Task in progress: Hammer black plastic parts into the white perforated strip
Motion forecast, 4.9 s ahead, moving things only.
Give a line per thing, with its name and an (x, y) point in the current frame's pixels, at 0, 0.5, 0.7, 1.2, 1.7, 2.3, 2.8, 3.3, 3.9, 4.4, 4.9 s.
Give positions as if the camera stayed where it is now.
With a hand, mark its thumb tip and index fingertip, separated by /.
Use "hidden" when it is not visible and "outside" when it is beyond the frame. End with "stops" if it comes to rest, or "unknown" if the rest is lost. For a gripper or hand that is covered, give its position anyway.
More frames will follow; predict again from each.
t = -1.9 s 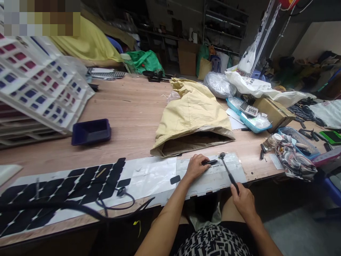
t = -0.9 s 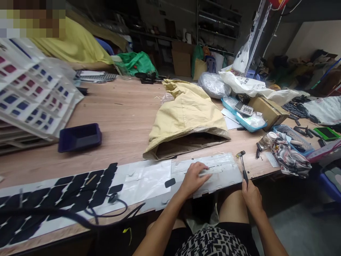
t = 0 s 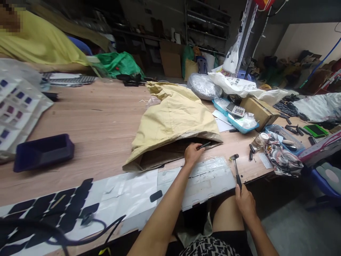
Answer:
small hammer with black grip: (238, 174) (238, 175) (231, 176) (215, 180) (215, 179) (240, 172) (240, 173) (241, 173) (240, 172) (238, 174) (218, 181)
black plastic part: (204, 146) (200, 169) (201, 169) (199, 169) (199, 168) hidden hidden hidden hidden hidden hidden
left hand: (204, 149)/(203, 146) (199, 171)/(200, 168) (198, 171)/(200, 168) (198, 171)/(200, 167) (199, 171)/(199, 168) (196, 215)/(201, 208) (184, 143)/(180, 143) (177, 139)/(178, 143) (196, 176)/(193, 177) (200, 172)/(200, 168) (200, 172)/(200, 169)
right hand: (238, 186)/(238, 188) (238, 186)/(237, 188) (232, 189)/(231, 194) (220, 194)/(221, 198) (220, 192)/(222, 196) (240, 184)/(242, 187) (240, 184)/(241, 187) (240, 185)/(240, 186) (240, 184)/(241, 187) (238, 186)/(237, 190) (222, 196)/(222, 196)

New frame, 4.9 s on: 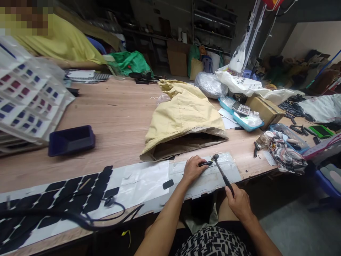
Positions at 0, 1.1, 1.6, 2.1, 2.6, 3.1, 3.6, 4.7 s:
small hammer with black grip: (224, 175) (242, 168) (242, 168) (242, 169) (242, 169) (242, 168) (241, 169) (231, 176)
black plastic part: (206, 163) (207, 164) (204, 192) hidden hidden hidden hidden hidden
black plastic part: hidden hidden hidden hidden (199, 149) (230, 167) (239, 174) (206, 168)
left hand: (207, 165)/(207, 163) (208, 167)/(208, 164) (211, 197)/(210, 187) (195, 131)/(195, 134) (196, 152)/(194, 155) (226, 164)/(218, 160) (242, 177)/(241, 171) (207, 169)/(208, 166)
right hand: (228, 188)/(228, 189) (243, 179)/(244, 183) (242, 179)/(243, 182) (242, 180)/(242, 182) (242, 180)/(242, 183) (243, 180)/(243, 182) (242, 180)/(242, 184) (234, 189)/(235, 193)

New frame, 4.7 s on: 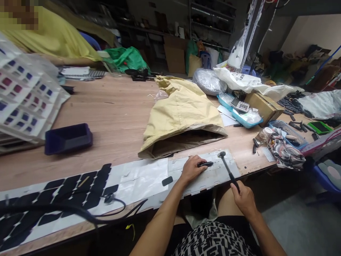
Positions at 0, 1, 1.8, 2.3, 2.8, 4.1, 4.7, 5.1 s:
small hammer with black grip: (230, 173) (217, 173) (244, 165) (242, 165) (243, 166) (224, 181) (218, 182) (240, 171)
black plastic part: (205, 164) (202, 160) (209, 196) hidden hidden hidden hidden hidden
left hand: (206, 166)/(207, 163) (204, 162)/(205, 159) (206, 198)/(211, 193) (202, 138)/(201, 140) unknown
right hand: (233, 184)/(234, 189) (221, 184)/(223, 188) (244, 176)/(244, 181) (243, 176)/(243, 181) (243, 176)/(242, 179) (229, 193)/(229, 200) (224, 195)/(224, 201) (243, 182)/(240, 189)

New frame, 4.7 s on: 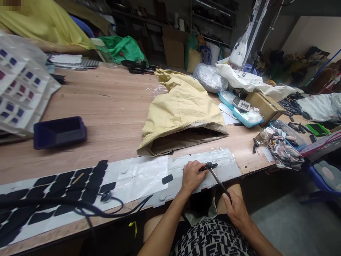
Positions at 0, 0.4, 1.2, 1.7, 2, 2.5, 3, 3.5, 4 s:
small hammer with black grip: (219, 181) (240, 171) (241, 172) (241, 173) (241, 172) (241, 172) (226, 176) (219, 180) (243, 171)
black plastic part: hidden hidden hidden hidden (206, 152) (207, 168) stops
left hand: (207, 170)/(207, 166) (208, 174)/(208, 171) (203, 142)/(201, 142) (202, 131)/(200, 136) (205, 156)/(202, 157) (208, 170)/(208, 167) stops
right hand: (225, 194)/(225, 200) (243, 182)/(240, 188) (243, 183)/(241, 188) (244, 183)/(241, 188) (243, 183)/(241, 188) (244, 183)/(241, 189) (233, 189)/(230, 194) (228, 190)/(227, 198) (245, 180)/(242, 186)

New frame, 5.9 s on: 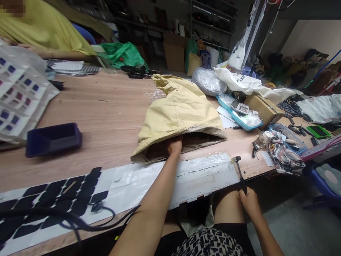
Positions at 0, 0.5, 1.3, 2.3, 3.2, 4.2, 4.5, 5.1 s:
small hammer with black grip: (241, 176) (240, 176) (239, 179) (217, 189) (241, 175) (241, 176) (241, 175) (225, 183)
black plastic part: hidden hidden hidden hidden hidden (182, 148) (204, 171) (205, 172)
right hand: (242, 189)/(240, 194) (242, 189)/(239, 194) (239, 190)/(239, 198) (222, 201)/(222, 206) (243, 186)/(241, 191) (242, 187)/(240, 192) (243, 187)/(240, 190) (230, 196)/(229, 202)

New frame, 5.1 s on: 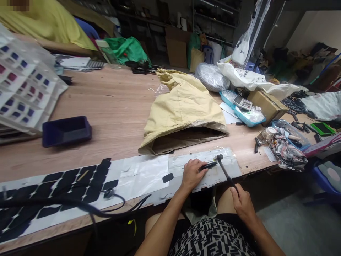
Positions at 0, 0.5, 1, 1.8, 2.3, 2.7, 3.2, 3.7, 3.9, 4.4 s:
small hammer with black grip: (228, 176) (224, 179) (242, 170) (246, 169) (246, 169) (246, 170) (246, 170) (231, 179) (229, 181) (223, 182)
black plastic part: (208, 166) (207, 165) (208, 165) (204, 187) hidden hidden hidden hidden hidden hidden
left hand: (206, 168)/(208, 164) (206, 168)/(208, 164) (206, 169)/(208, 164) (209, 188)/(210, 182) unknown
right hand: (233, 188)/(231, 194) (229, 191)/(228, 197) (244, 181)/(242, 185) (247, 181)/(245, 185) (246, 182)/(245, 185) (246, 182)/(245, 185) (247, 181)/(245, 185) (235, 193)/(232, 193) (234, 194)/(231, 195) (230, 196)/(228, 199)

